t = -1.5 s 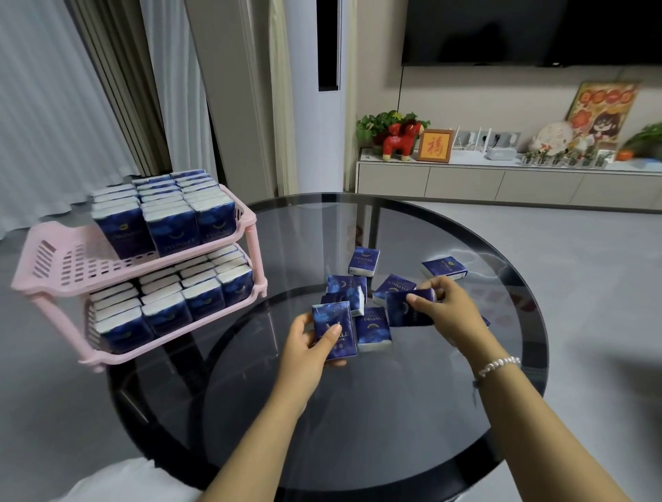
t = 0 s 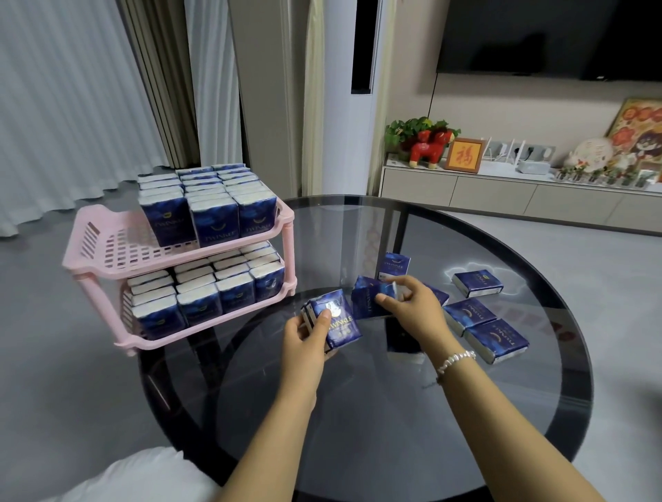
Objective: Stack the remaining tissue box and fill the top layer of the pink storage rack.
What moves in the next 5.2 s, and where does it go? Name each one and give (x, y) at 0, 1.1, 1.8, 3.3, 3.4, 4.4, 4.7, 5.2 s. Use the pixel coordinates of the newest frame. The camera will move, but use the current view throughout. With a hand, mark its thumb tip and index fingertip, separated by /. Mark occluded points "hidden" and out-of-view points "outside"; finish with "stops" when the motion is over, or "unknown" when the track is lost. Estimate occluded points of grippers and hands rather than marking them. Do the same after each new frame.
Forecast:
blue tissue pack: (325, 326) (354, 355) (345, 350) (305, 317) (296, 328) (232, 279) (157, 206) (76, 160)
blue tissue pack: (335, 319) (357, 345) (346, 340) (312, 326) (301, 338) (238, 287) (165, 217) (83, 170)
blue tissue pack: (372, 297) (362, 323) (348, 319) (318, 335) (307, 348) (246, 297) (177, 229) (95, 182)
blue tissue pack: (403, 334) (403, 334) (401, 341) (325, 360) (314, 377) (260, 334) (196, 271) (114, 219)
left hand: (327, 310)/(319, 308) (358, 321)/(357, 315) (345, 320)/(336, 312) (321, 379)/(300, 309) (313, 398)/(286, 313) (253, 353)/(242, 281) (186, 286)/(172, 215) (101, 229)/(94, 174)
right hand: (376, 293)/(385, 281) (359, 301)/(351, 286) (390, 348)/(405, 316) (332, 366)/(317, 297) (322, 384)/(304, 308) (269, 328)/(247, 271) (208, 263)/(187, 213) (115, 211)/(106, 166)

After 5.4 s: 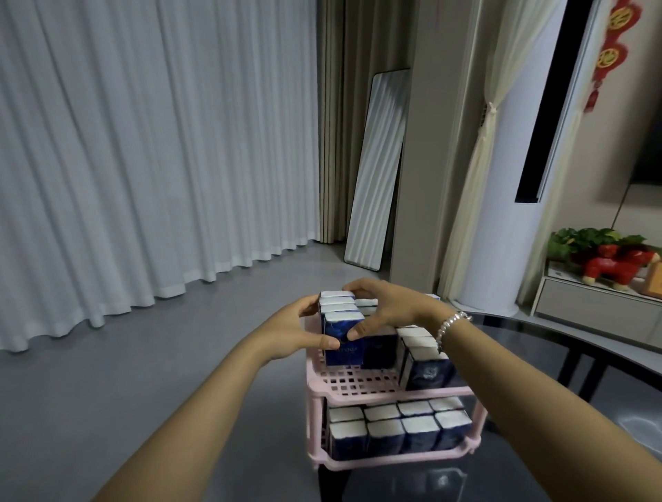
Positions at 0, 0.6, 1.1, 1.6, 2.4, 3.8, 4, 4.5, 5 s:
blue tissue pack: (337, 303) (339, 312) stops
blue tissue pack: (340, 312) (341, 320) (342, 322) stops
left hand: (335, 345)/(328, 296) (338, 354)/(329, 294) (350, 345)/(332, 290) (456, 408)/(468, 393) outside outside/(546, 491) outside/(532, 489) outside/(547, 480) outside/(578, 497)
right hand: (350, 336)/(342, 292) (348, 346)/(342, 290) (358, 343)/(349, 292) (499, 421)/(491, 403) outside outside outside outside outside

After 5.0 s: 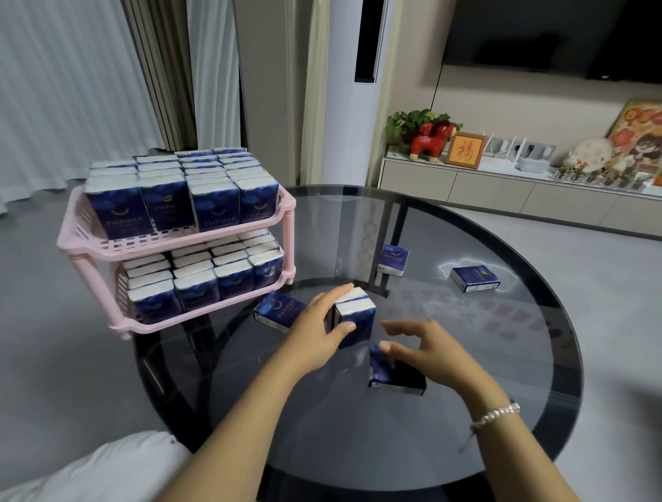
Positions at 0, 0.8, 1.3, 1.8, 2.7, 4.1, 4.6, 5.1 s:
blue tissue pack: (350, 302) (333, 317) (330, 313) (315, 306) (144, 162) (160, 181) stops
blue tissue pack: (356, 322) (348, 316) (336, 323) (319, 317) (147, 169) (163, 188) stops
blue tissue pack: (396, 371) (368, 313) (341, 350) (325, 349) (161, 207) (173, 212) stops
blue tissue pack: (280, 312) (280, 312) (280, 312) (280, 312) (280, 312) (280, 312) (280, 312) (317, 279)
left hand: (351, 321)/(353, 280) (348, 305)/(338, 290) (330, 353)/(328, 306) (312, 354)/(313, 299) (150, 203)/(128, 160) (167, 211)/(138, 161) (265, 293)/(258, 287) (322, 287)/(307, 268)
right hand: (376, 343)/(379, 323) (371, 300)/(362, 291) (344, 344)/(337, 296) (327, 344)/(315, 297) (156, 194)/(150, 150) (189, 181)/(184, 155) (297, 295)/(299, 284) (329, 290)/(329, 287)

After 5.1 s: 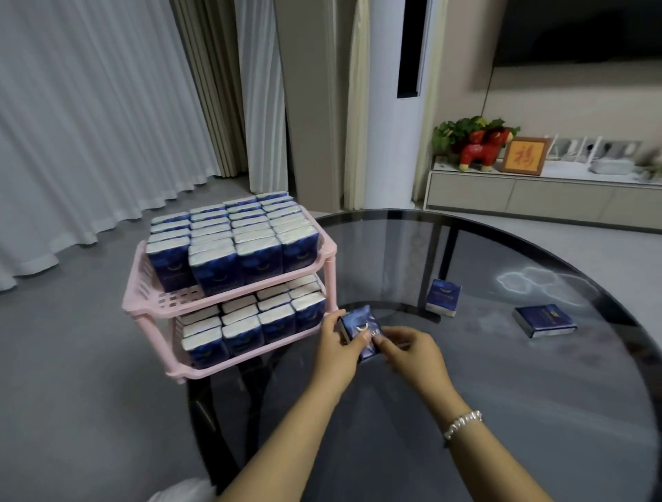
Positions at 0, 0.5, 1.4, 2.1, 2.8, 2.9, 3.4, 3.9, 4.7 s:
blue tissue pack: (361, 331) (394, 319) (457, 328) (439, 345) (291, 335) (253, 333) (117, 289) (151, 242) (167, 247)
blue tissue pack: (443, 297) (440, 292) (452, 318) (437, 336) (304, 322) (271, 321) (147, 285) (168, 248) (176, 255)
blue tissue pack: (545, 320) (545, 320) (545, 320) (493, 329) (343, 319) (313, 315) (180, 279) (185, 270) (189, 279)
left hand: (368, 333)/(352, 312) (392, 319)/(371, 298) (454, 316)/(432, 296) (438, 333)/(413, 309) (297, 307)/(276, 264) (261, 299)/(245, 259) (149, 287)/(130, 240) (163, 279)/(151, 232) (180, 278)/(149, 227)
right hand: (374, 336)/(375, 332) (431, 295)/(451, 280) (488, 295)/(485, 279) (478, 350)/(500, 314) (338, 317)/(334, 278) (306, 313)/(303, 277) (150, 262)/(153, 224) (169, 265)/(170, 231) (183, 263)/(173, 241)

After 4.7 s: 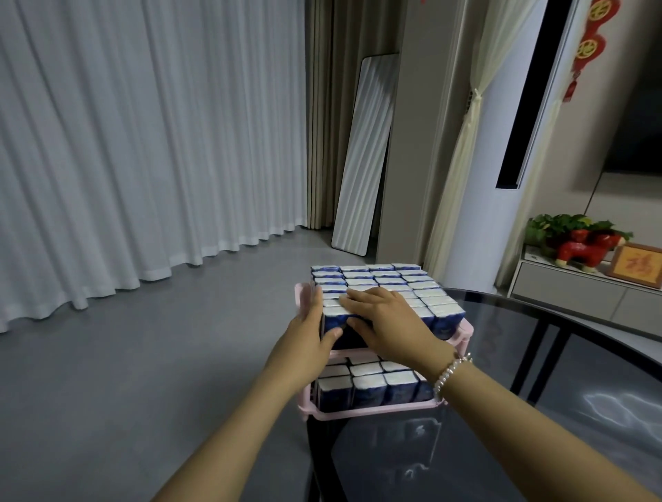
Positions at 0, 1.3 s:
blue tissue pack: (333, 297) (404, 281)
blue tissue pack: (335, 305) (404, 288)
blue tissue pack: (339, 327) (403, 307)
left hand: (339, 326)/(322, 278) (411, 307)/(368, 276)
right hand: (347, 315)/(337, 293) (498, 300)/(511, 313)

